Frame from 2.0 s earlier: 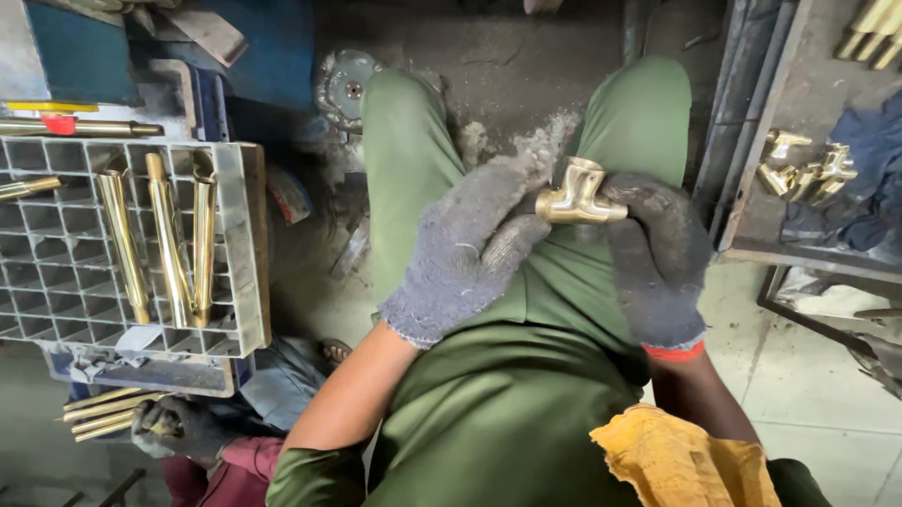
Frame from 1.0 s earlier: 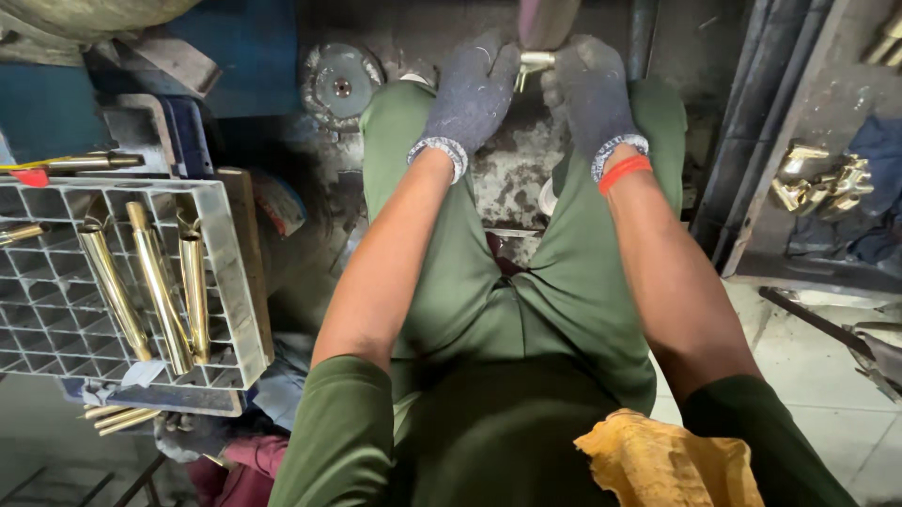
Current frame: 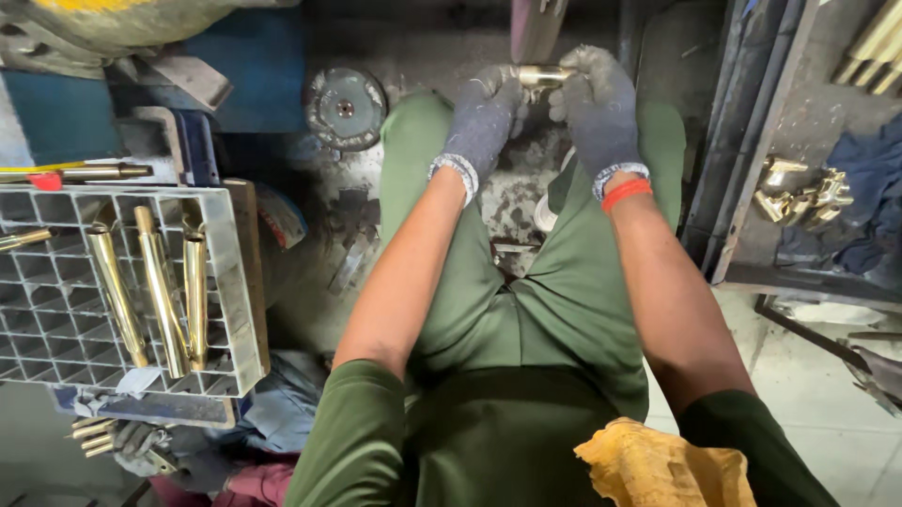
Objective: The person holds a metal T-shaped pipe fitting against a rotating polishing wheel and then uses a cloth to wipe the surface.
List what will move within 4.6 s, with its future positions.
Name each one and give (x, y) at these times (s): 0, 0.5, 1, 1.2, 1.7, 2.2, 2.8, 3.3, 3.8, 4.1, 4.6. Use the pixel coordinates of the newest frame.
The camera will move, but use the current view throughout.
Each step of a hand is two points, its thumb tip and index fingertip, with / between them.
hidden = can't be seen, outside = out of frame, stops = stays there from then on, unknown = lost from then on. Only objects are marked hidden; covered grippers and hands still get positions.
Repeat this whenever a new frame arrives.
brass T-shaped pipe fitting: (541, 76) (534, 89) (543, 169) (553, 223) (568, 253) (576, 257) (575, 259) (577, 256) (611, 240) (583, 281) (532, 219)
left hand: (521, 83)/(531, 90) (510, 88)/(513, 102) (512, 154)/(531, 149) (519, 192)/(540, 179) (540, 211)/(573, 198) (546, 212)/(571, 199) (542, 210)/(568, 206) (540, 213)/(566, 206) (580, 264)/(591, 212) (582, 325)/(591, 259) (540, 251)/(530, 192)
right hand: (570, 76)/(563, 63) (565, 77)/(564, 87) (561, 208)/(553, 201) (565, 265)/(569, 261) (572, 307)/(577, 297) (572, 314)/(582, 294) (565, 321)/(598, 278) (581, 316)/(600, 276) (647, 279)/(649, 272) (638, 281)/(645, 281) (587, 260)/(601, 216)

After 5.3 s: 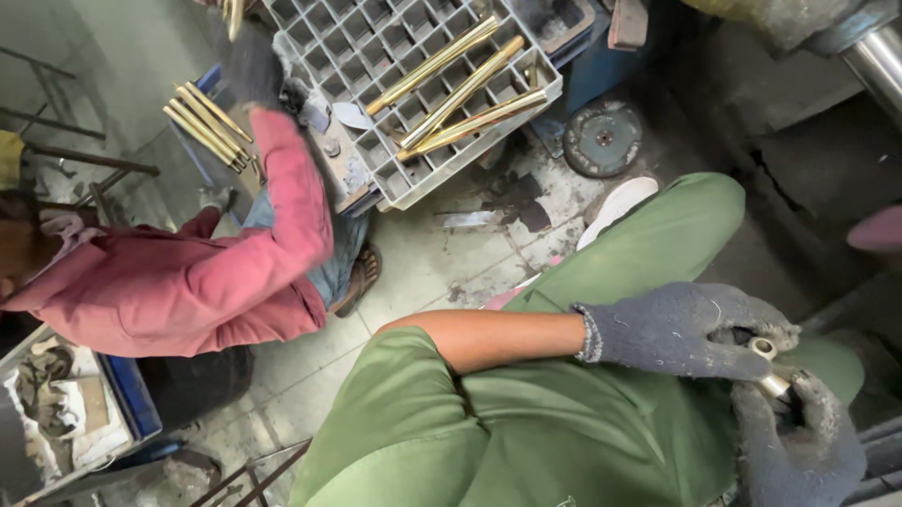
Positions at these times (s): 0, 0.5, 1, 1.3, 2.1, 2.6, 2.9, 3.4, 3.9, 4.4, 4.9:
brass T-shaped pipe fitting: (765, 365) (720, 315) (636, 221) (660, 256) (673, 266) (677, 267) (669, 263) (679, 267) (685, 264) (686, 254) (688, 253)
left hand: (762, 376)/(788, 340) (721, 330)/(729, 300) (659, 221)/(637, 221) (674, 254)/(653, 250) (687, 269)/(660, 253) (687, 270)/(668, 251) (678, 261)/(662, 265) (688, 267)/(674, 259) (693, 267)/(674, 260) (673, 259)/(671, 238) (673, 260)/(673, 229)
right hand: (747, 394)/(775, 387) (767, 373)/(784, 366) (738, 343)/(740, 334) (739, 326)/(738, 319) (731, 321)/(730, 311) (738, 321)/(735, 318) (741, 313)/(736, 309) (743, 312)/(740, 311) (737, 314)/(734, 313) stops

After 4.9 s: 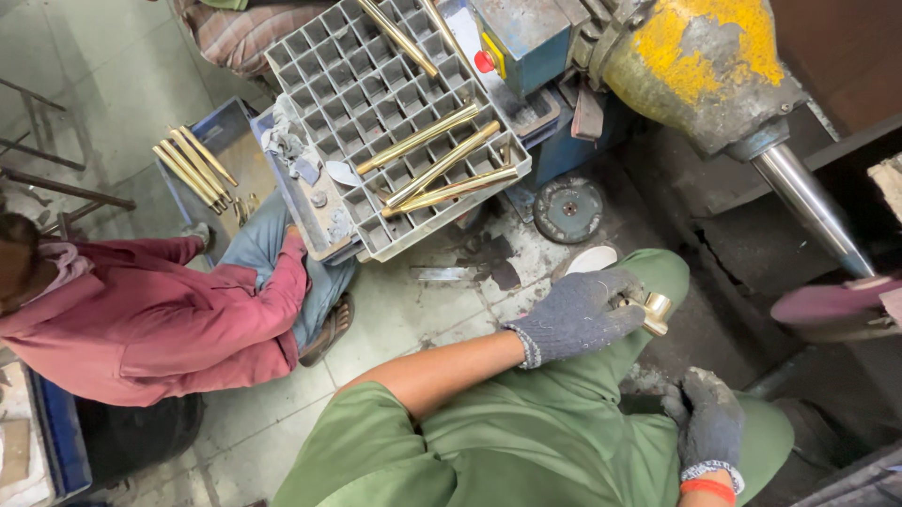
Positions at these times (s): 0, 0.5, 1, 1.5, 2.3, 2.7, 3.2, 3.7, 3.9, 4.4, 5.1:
brass T-shaped pipe fitting: (651, 311) (650, 311) (649, 305) (650, 302) (641, 286) (579, 189) (404, 51) (368, 122) (372, 130) (371, 135) (323, 146)
left hand: (638, 317)/(638, 289) (636, 313)/(638, 289) (635, 309)/(633, 291) (633, 308)/(629, 288) (634, 275)/(626, 281) (565, 194)/(562, 192) (401, 66)/(396, 62) (358, 109)/(354, 109) (367, 121)/(362, 118) (374, 126)/(363, 126) (602, 310)/(608, 292)
right hand: (692, 377)/(688, 371) (688, 380)/(686, 375) (690, 380)/(685, 374) (685, 383)/(685, 375) (684, 377)/(678, 372) (681, 373)/(676, 369) (671, 365)/(667, 362) (652, 354)/(648, 356) (642, 352)/(639, 356) (636, 352)/(632, 355) (636, 342)/(641, 342)

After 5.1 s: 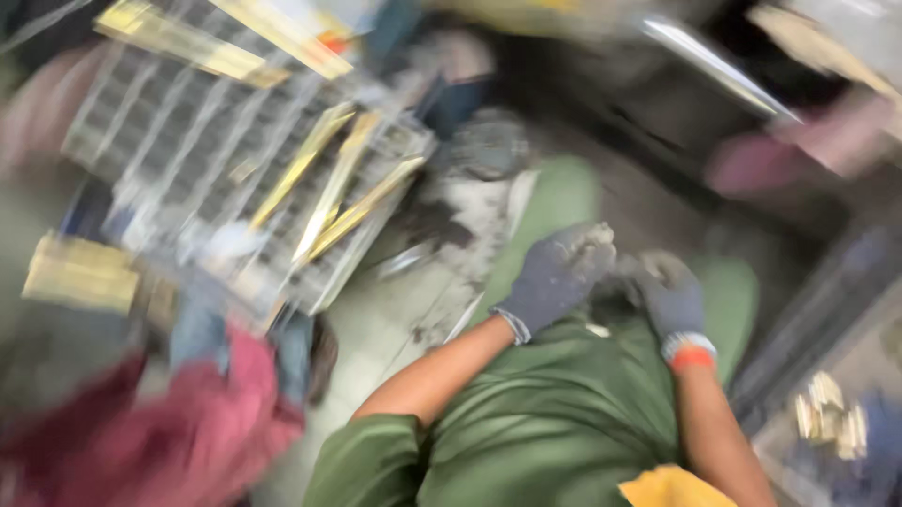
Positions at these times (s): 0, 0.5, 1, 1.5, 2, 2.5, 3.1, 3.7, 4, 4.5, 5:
brass T-shaped pipe fitting: hidden (848, 414) (848, 414) (848, 414) (848, 414) (848, 414) (807, 396) outside outside outside (876, 455)
reddish-brown polishing compound block: hidden hidden (760, 438) (853, 446) (870, 274) (891, 457) (835, 468) (835, 468) hidden hidden hidden
left hand: (595, 258)/(596, 236) (619, 277)/(614, 291) (635, 298)/(629, 303) (657, 307)/(651, 306) (718, 308)/(710, 315) (658, 291)/(651, 298) (619, 304)/(615, 309) (681, 306)/(679, 303) (859, 430)/(878, 418) (841, 407)/(839, 408) (848, 411)/(842, 409)
right hand: (636, 268)/(641, 263) (754, 436)/(764, 435) (726, 433)/(740, 429) (776, 418)/(794, 408) (778, 243)/(784, 249) (822, 420)/(838, 432) (776, 389)/(819, 403) (880, 445)/outside (839, 479)/outside (849, 496)/outside (776, 456)/(830, 422)

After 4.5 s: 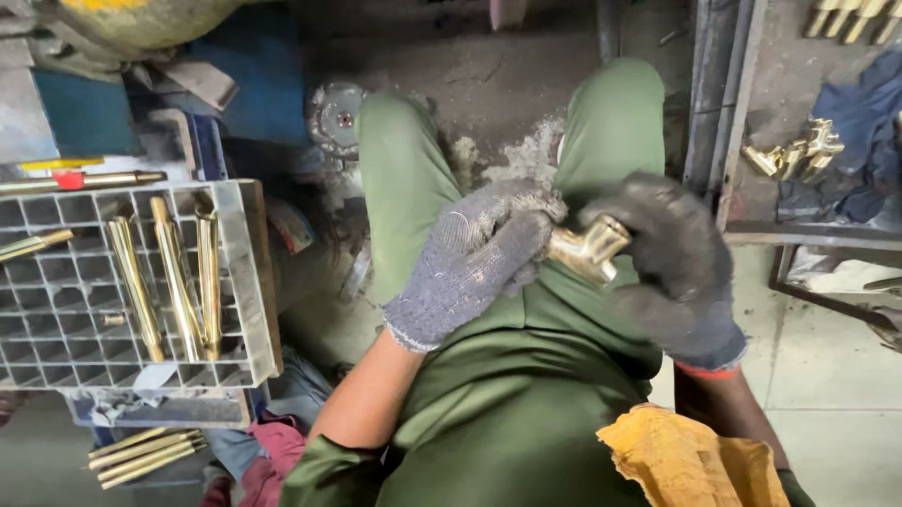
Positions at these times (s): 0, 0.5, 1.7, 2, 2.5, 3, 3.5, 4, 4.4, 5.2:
brass T-shaped pipe fitting: (589, 249) (581, 250) (585, 250) (585, 235) (590, 236) (577, 236) (581, 236) (574, 222) (532, 156) (516, 121)
left hand: (539, 223)/(555, 216) (539, 224)/(550, 220) (529, 226)/(550, 215) (532, 239)/(553, 213) (534, 252)/(544, 229) (536, 260)/(535, 216) (528, 236)/(535, 206) (531, 224)/(545, 201) (501, 151)/(510, 152) (489, 117)/(496, 127)
right hand: (611, 298)/(648, 193) (571, 294)/(606, 214) (570, 303)/(633, 219) (602, 268)/(651, 201) (622, 245)/(626, 218) (603, 261)/(609, 221) (583, 282)/(629, 200) (563, 257)/(593, 192) (695, 189)/(777, 139) (748, 240)/(755, 237)

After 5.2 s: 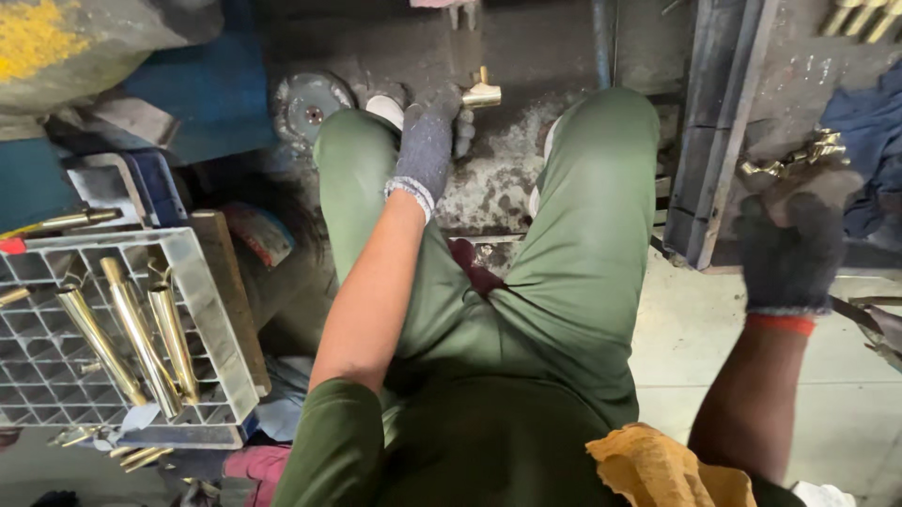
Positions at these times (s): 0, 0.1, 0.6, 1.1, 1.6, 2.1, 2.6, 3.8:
brass T-shaped pipe fitting: (481, 93) (482, 91) (487, 85) (493, 78) (510, 177) (508, 150) (485, 59) (476, 65)
reddish-brown polishing compound block: (820, 190) (741, 179) (481, 81) (810, 141) hidden hidden hidden hidden
left hand: (454, 92)/(462, 101) (455, 86)/(466, 99) (451, 63)/(470, 77) (466, 74)/(478, 84) (472, 180)/(492, 159) (468, 146)/(488, 143) (455, 52)/(467, 77) (441, 63)/(462, 58)
right hand: (729, 201)/(736, 197) (654, 194)/(665, 177) (456, 102)/(481, 81) (771, 138)/(817, 129) (715, 200)/(736, 188) (497, 183)/(513, 114) (468, 78)/(487, 44) (461, 76)/(481, 54)

